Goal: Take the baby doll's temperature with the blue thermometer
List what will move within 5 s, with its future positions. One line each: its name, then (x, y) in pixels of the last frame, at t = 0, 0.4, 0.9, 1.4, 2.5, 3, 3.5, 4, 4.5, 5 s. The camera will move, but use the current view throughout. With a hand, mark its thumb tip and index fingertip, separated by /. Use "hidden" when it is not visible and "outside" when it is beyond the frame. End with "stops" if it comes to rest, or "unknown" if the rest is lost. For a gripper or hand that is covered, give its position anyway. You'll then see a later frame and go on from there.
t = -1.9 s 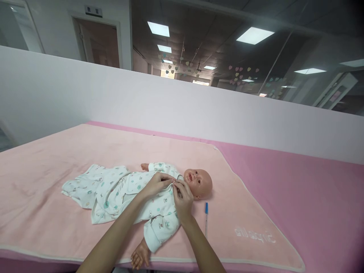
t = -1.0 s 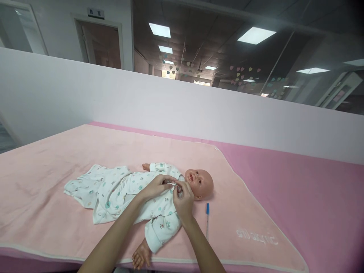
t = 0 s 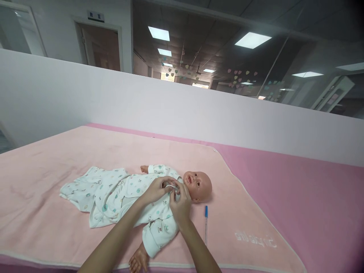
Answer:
right hand: (176, 190)/(173, 181) (176, 190)/(174, 181) (177, 188)/(174, 182) (176, 190)/(173, 184) (176, 188)/(174, 184) (179, 185)/(181, 180) (181, 184)/(182, 180) (177, 187)/(179, 185) (178, 186)/(177, 185) (179, 187)/(175, 186)

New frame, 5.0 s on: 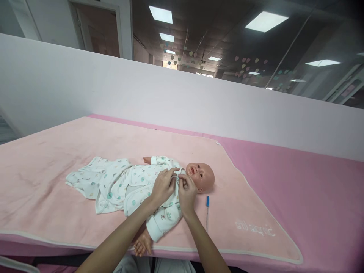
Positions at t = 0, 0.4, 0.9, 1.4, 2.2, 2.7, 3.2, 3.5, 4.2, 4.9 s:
left hand: (174, 178)/(181, 169) (172, 179)/(182, 171) (171, 179)/(180, 172) (171, 178)/(178, 172) (172, 176)/(178, 173) (168, 173)/(172, 169) (162, 183)/(165, 179) (161, 183)/(164, 179) (160, 182)/(163, 182) (158, 180)/(163, 179)
right hand: (182, 178)/(178, 177) (181, 181)/(178, 181) (178, 180)/(177, 182) (178, 179)/(177, 181) (178, 179)/(178, 178) (177, 183)/(172, 177) (169, 182)/(165, 181) (168, 181)/(166, 181) (168, 182)/(166, 182) (164, 181)/(164, 179)

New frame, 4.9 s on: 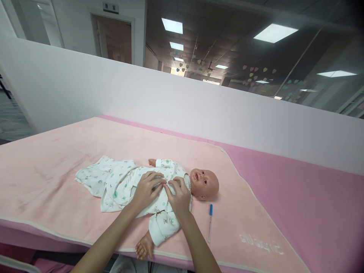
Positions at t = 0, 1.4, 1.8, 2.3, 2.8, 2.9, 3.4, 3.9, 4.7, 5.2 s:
blue-tipped glass thermometer: (210, 222) (210, 222) (210, 222) (210, 222) (210, 222) (210, 224) (169, 218) (169, 202) (224, 188) (240, 184)
left hand: (163, 183)/(167, 183) (150, 188)/(154, 184) (150, 187)/(151, 187) (149, 187)/(152, 185) (150, 190)/(154, 186) (150, 194)/(153, 184) (162, 207)/(170, 199) (151, 195)/(157, 191) (140, 194)/(147, 190) (147, 204)/(153, 204)
right hand: (169, 184)/(168, 183) (156, 186)/(154, 185) (158, 184)/(156, 185) (158, 186)/(155, 185) (209, 227)/(212, 233) (210, 233)/(212, 236) (177, 227)/(175, 224) (183, 204)/(181, 207) (172, 176)/(172, 173) (183, 183)/(196, 170)

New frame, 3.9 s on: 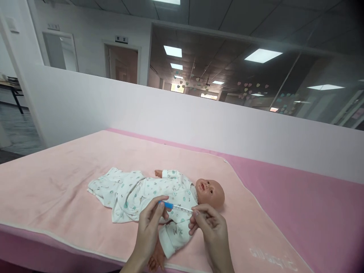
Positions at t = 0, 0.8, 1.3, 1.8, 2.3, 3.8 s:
blue-tipped glass thermometer: (181, 209) (229, 194) (243, 189) (200, 198) (231, 211) (221, 234)
left hand: (164, 202)/(168, 199) (152, 202)/(158, 199) (157, 214)/(162, 214) (157, 216)/(162, 216) (158, 216)/(162, 216) (186, 192)/(189, 196)
right hand: (194, 209)/(192, 213) (183, 184)/(181, 181) (193, 189)/(204, 178) (206, 186)/(203, 203) (227, 203)/(217, 204) (189, 194)/(185, 189)

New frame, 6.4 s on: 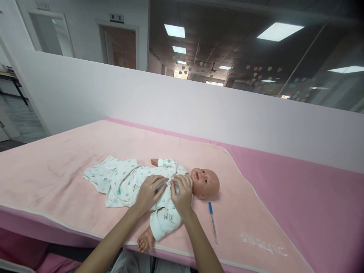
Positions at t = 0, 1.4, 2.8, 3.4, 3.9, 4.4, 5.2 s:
blue-tipped glass thermometer: (213, 221) (213, 221) (213, 221) (213, 221) (213, 221) (208, 191) hidden
left hand: (166, 185)/(170, 181) (165, 183)/(167, 183) (149, 186)/(152, 185) (152, 185)/(155, 184) (176, 169)/(182, 168) (176, 164)/(178, 163) (172, 155)/(173, 158)
right hand: (174, 183)/(171, 182) (171, 184)/(169, 184) (174, 184)/(173, 187) (173, 184)/(172, 186) (215, 237)/(218, 235) (221, 205)/(220, 200) (180, 171)/(174, 169)

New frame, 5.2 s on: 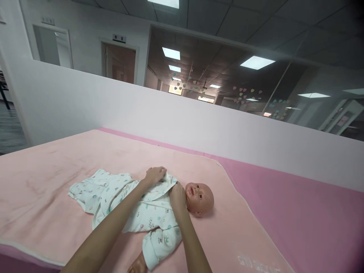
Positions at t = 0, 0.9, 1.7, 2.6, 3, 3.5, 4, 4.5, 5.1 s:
left hand: (166, 169)/(167, 171) (164, 188)/(160, 177) (162, 191)/(161, 177) (162, 191)/(160, 177) unknown
right hand: (174, 186)/(168, 184) (187, 184)/(182, 185) (203, 187)/(197, 186) (207, 191)/(201, 189) (207, 190)/(201, 189) (208, 190)/(202, 187) (208, 190)/(202, 189) (208, 190)/(202, 190) (208, 190)/(203, 187)

